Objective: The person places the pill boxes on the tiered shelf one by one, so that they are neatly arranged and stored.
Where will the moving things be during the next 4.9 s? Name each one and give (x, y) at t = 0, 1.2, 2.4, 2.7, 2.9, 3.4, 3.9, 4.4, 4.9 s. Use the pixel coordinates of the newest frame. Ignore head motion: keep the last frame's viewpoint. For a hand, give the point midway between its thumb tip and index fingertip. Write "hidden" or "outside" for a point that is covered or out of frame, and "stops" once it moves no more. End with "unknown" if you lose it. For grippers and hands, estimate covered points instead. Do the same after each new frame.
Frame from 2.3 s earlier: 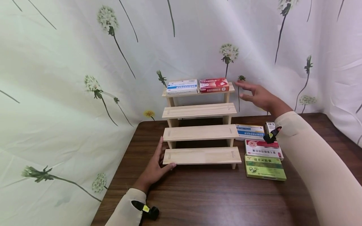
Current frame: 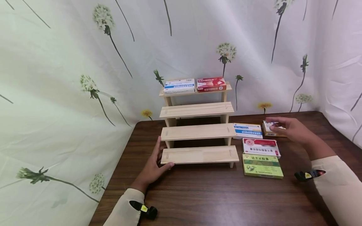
right hand: (260, 124) (266, 144) (265, 150) (265, 150) stops

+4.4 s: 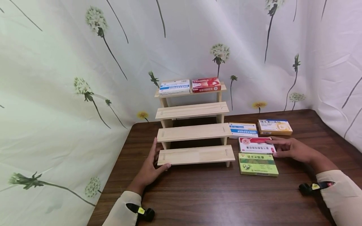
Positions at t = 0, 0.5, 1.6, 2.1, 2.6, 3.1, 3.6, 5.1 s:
white and red pill box: (257, 146) (257, 145) (257, 145) (258, 144) (257, 143) (257, 139) (256, 133) (251, 108)
right hand: (261, 146) (261, 146) (263, 145) (264, 143) (262, 142) (263, 139) (263, 133) (259, 106)

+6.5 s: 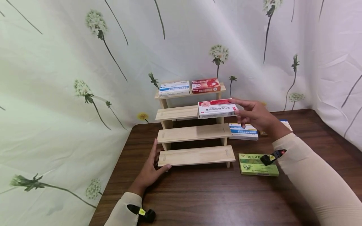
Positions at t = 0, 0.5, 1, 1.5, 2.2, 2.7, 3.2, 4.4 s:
white and red pill box: (218, 109) (205, 110) (194, 111) (186, 112) (176, 112) stops
right hand: (225, 105) (212, 106) (201, 106) (191, 107) (180, 107) (178, 107) (178, 107) (184, 107)

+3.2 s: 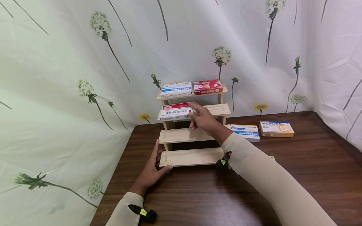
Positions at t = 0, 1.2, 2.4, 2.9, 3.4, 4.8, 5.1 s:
right hand: (180, 107) (186, 108) (207, 114) (216, 117) (226, 124) (252, 143) (256, 147)

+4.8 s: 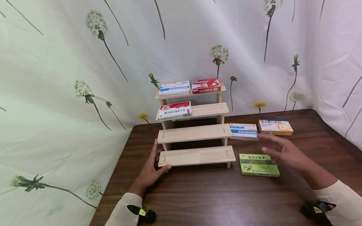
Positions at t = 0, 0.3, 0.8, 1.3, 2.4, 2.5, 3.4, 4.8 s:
right hand: (251, 142) (255, 146) (262, 154) (263, 160) (261, 165) (261, 166) (262, 165) (263, 159)

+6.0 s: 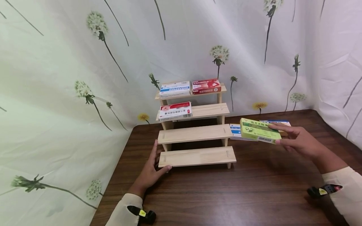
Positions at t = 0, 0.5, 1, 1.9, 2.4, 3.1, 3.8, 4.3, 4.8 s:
green pill box: (260, 131) (248, 119) (232, 112) (222, 107) (220, 106) (217, 107) (212, 108) stops
right hand: (264, 133) (251, 120) (236, 111) (224, 106) (222, 106) (220, 106) (216, 108) stops

